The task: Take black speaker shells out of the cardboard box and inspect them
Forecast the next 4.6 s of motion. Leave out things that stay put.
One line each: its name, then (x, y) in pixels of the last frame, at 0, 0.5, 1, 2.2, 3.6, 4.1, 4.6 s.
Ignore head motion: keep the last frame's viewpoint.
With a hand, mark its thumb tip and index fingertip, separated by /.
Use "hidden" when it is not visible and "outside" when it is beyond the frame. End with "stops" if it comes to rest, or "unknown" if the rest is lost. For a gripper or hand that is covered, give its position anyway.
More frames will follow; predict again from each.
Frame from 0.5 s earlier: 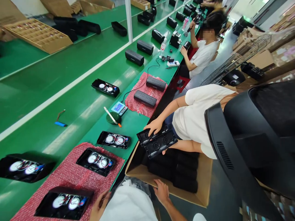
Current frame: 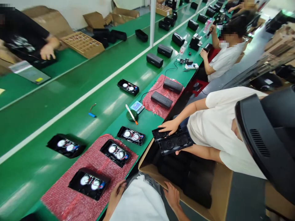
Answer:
black speaker shell: hidden hidden hidden hidden (148, 187) (164, 169) (169, 172)
right hand: (165, 189)/(163, 182) (164, 188)/(164, 181) (165, 188)/(165, 182) (163, 186)/(164, 181) (161, 187)/(163, 182) (167, 174)/(169, 168) (168, 173)/(169, 168)

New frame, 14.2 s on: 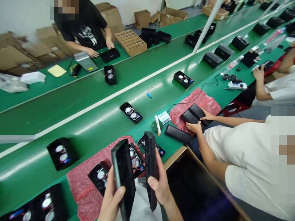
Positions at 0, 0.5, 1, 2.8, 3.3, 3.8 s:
black speaker shell: (124, 178) (116, 196) outside hidden hidden (145, 177)
black speaker shell: (151, 170) (127, 195) (118, 207) hidden hidden (150, 175)
left hand: (121, 181)/(114, 165) (115, 203)/(112, 174) (103, 219)/(107, 183) unknown
right hand: (149, 178)/(153, 149) (118, 216)/(132, 173) outside/(121, 191) unknown

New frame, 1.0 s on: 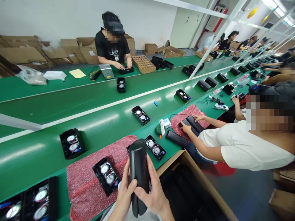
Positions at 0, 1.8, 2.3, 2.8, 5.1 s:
black speaker shell: (134, 181) hidden hidden (158, 159) hidden
black speaker shell: (140, 175) hidden hidden (160, 160) (170, 138)

